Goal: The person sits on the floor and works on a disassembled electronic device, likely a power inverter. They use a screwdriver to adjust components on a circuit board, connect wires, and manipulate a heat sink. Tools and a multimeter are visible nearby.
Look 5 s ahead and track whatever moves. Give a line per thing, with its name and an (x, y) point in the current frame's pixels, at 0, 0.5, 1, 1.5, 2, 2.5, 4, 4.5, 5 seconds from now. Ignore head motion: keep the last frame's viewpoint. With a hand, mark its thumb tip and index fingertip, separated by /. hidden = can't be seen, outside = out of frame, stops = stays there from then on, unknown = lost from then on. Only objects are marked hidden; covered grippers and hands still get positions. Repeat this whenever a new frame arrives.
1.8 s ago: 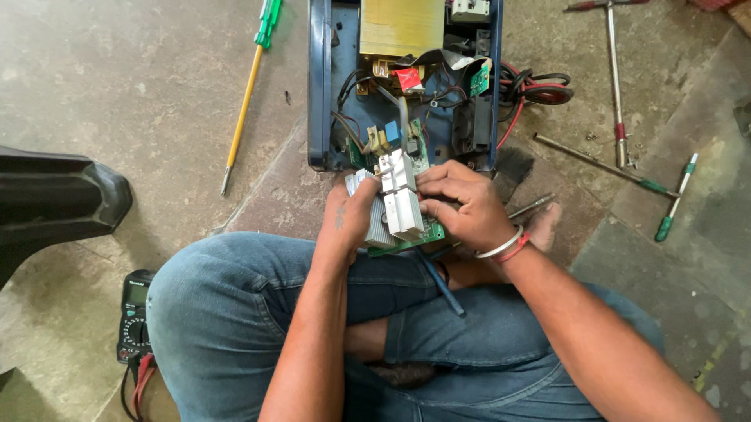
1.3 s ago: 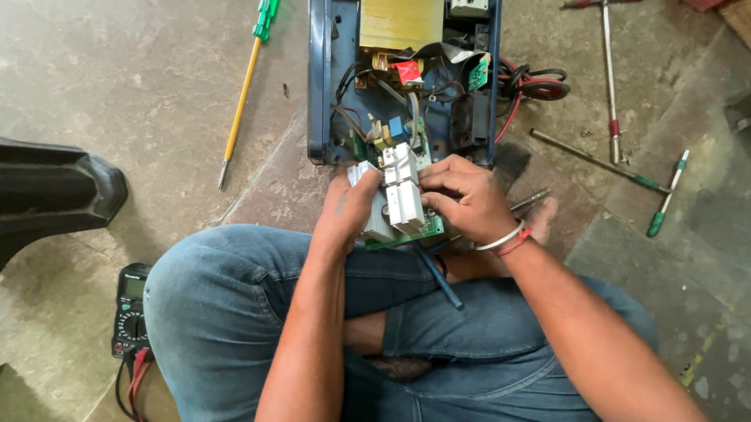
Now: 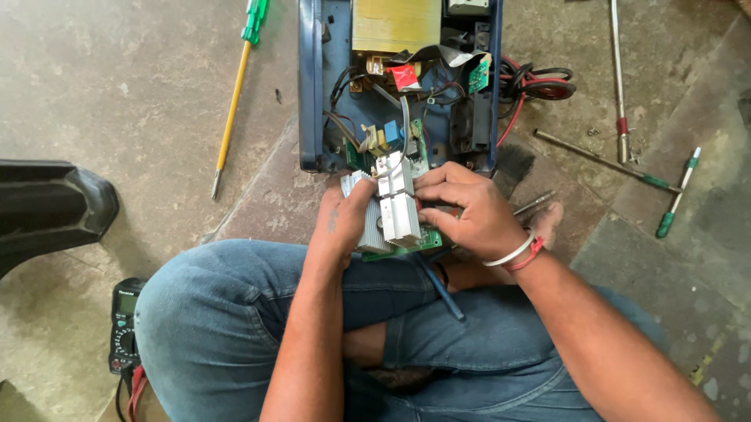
green circuit board with heat sinks: (391, 196) (396, 201) (404, 197) (379, 210) (384, 211) (384, 213) (387, 206) stops
small orange blade fuse: hidden hidden hidden (486, 198) (489, 221) (514, 233) (422, 203) stops
left hand: (371, 179)/(381, 181) (376, 191)/(369, 197) (383, 182)/(383, 190) (359, 192)/(365, 195) (367, 194)/(368, 190) (366, 197)/(360, 185) (368, 193)/(372, 187) stops
right hand: (423, 213)/(416, 197) (433, 215)/(431, 204) (452, 192)/(451, 179) (510, 195)/(471, 187) (503, 233)/(501, 192) (520, 247)/(524, 209) (426, 206)/(415, 199) (425, 207)/(415, 194) (428, 203)/(418, 193)

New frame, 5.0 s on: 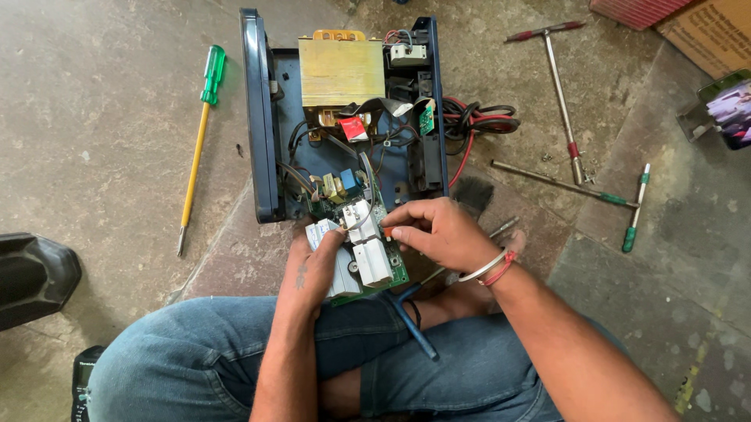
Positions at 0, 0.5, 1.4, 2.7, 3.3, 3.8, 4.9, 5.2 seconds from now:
green circuit board with heat sinks: (358, 239) (356, 241) (353, 241) (353, 241) (352, 239) (351, 237) (348, 236) (339, 235)
left hand: (338, 231)/(335, 222) (338, 235)/(329, 215) (338, 237)/(309, 213) (338, 238)/(307, 213) (336, 235)/(307, 214) (330, 232)/(314, 213) (327, 232)/(316, 210) (319, 232)/(311, 215)
right hand: (394, 233)/(384, 224) (398, 234)/(388, 223) (389, 238)/(382, 231) (383, 243)/(374, 222) (380, 243)/(373, 233) (382, 236)/(371, 226) (376, 239)/(368, 234) (376, 235)/(365, 233)

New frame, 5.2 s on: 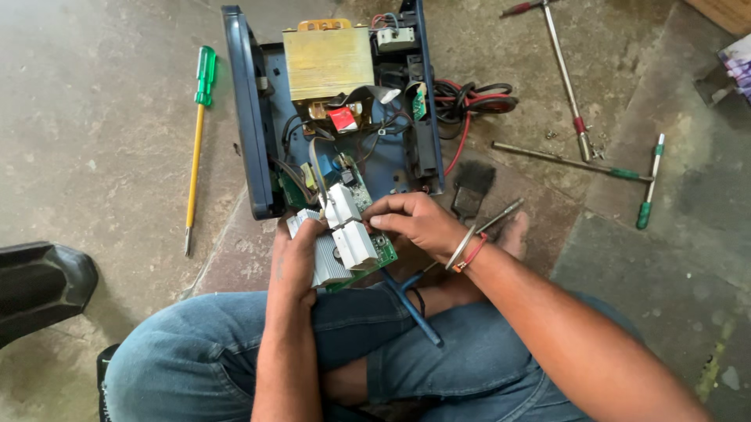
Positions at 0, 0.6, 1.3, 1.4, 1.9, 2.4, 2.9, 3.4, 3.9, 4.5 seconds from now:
green circuit board with heat sinks: (340, 225) (338, 226) (341, 230) (340, 230) (343, 230) (340, 230) (339, 229) (337, 231) (333, 228) (365, 205)
right hand: (375, 222)/(365, 221) (373, 232)/(370, 209) (368, 238)/(361, 224) (368, 239)/(361, 226) (371, 233)/(366, 228) (364, 228)/(358, 223) (366, 228)/(360, 225) (361, 231)/(362, 224) (364, 214)/(364, 214) (196, 147)/(240, 127)

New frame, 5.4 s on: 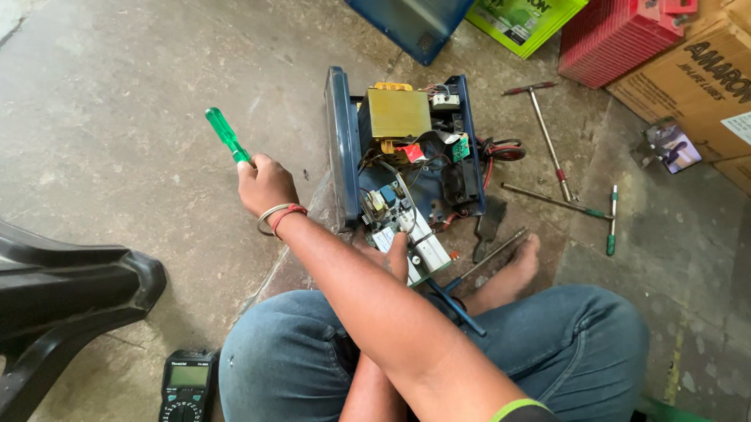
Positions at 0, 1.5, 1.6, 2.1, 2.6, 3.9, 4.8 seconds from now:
green circuit board with heat sinks: (407, 237) (395, 238) (392, 236) (389, 233) (382, 244) (379, 238) (361, 249)
yellow screwdriver shaft: hidden (228, 204) (237, 203) (264, 134) (536, 237) (470, 238) (456, 242)
green screwdriver handle: (227, 135) (193, 178) (211, 186) (255, 187) stops
left hand: (404, 235)/(363, 225) (393, 233)/(350, 223) (391, 235)/(351, 227) (387, 230)/(358, 224) (376, 239)/(350, 221) (368, 236)/(346, 228) (361, 246)/(338, 224)
right hand: (244, 164)/(247, 170) (239, 217)/(231, 196) (252, 228)/(236, 196) (270, 152)/(260, 110) (461, 228)/(453, 222) (403, 244)/(398, 241) (394, 254)/(396, 252)

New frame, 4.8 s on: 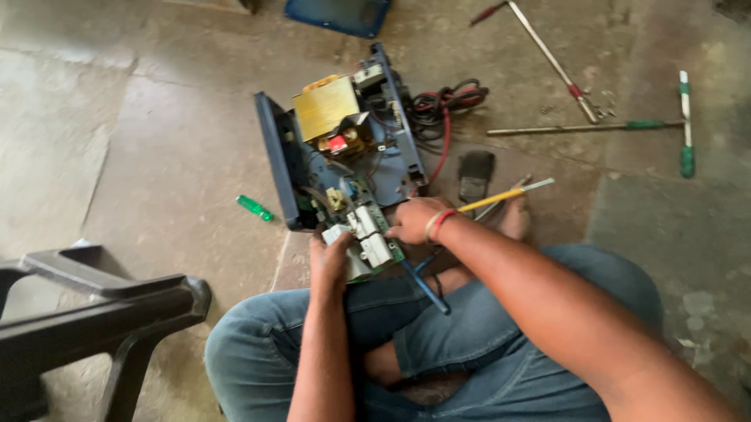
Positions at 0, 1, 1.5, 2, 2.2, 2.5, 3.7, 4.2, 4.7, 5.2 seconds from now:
yellow screwdriver shaft: (475, 205) (469, 216) (466, 224) (464, 219) (463, 216) (460, 211) (455, 209) (459, 211) (458, 216) (464, 225)
left hand: (349, 234)/(335, 217) (349, 247)/(330, 222) stops
right hand: (388, 235)/(403, 230) (383, 239)/(391, 237) stops

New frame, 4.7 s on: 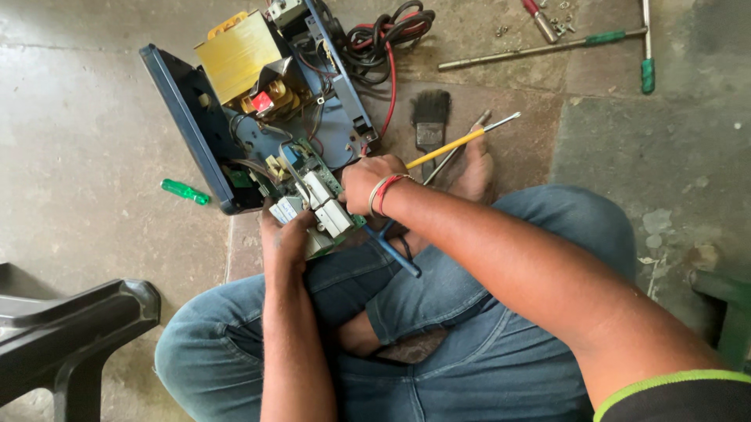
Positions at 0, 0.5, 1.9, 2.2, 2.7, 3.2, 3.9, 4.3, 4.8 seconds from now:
green circuit board with heat sinks: (313, 200) (313, 201) (292, 203) (290, 199) (292, 197) (295, 197) (301, 188) (296, 192) (305, 194)
yellow screwdriver shaft: (427, 157) (435, 165) (464, 154) (457, 167) (470, 180) (431, 214) stops
small orange blade fuse: hidden hidden hidden hidden hidden hidden hidden (316, 182) (333, 184)
left hand: (309, 215)/(285, 188) (307, 215)/(277, 190) (288, 219)/(283, 203) (279, 212)/(281, 199) (280, 208)/(286, 195) (282, 212)/(287, 197) (288, 203)/(291, 191) (290, 202)/(291, 190) (302, 208)/(289, 187)
right hand: (345, 202)/(357, 193) (342, 199)/(355, 193) (356, 180)/(366, 177) (356, 178)/(359, 180) (380, 184)/(381, 177) (385, 185)/(393, 162) (352, 171)/(355, 164) (322, 178)/(319, 176) (337, 181)/(342, 179)

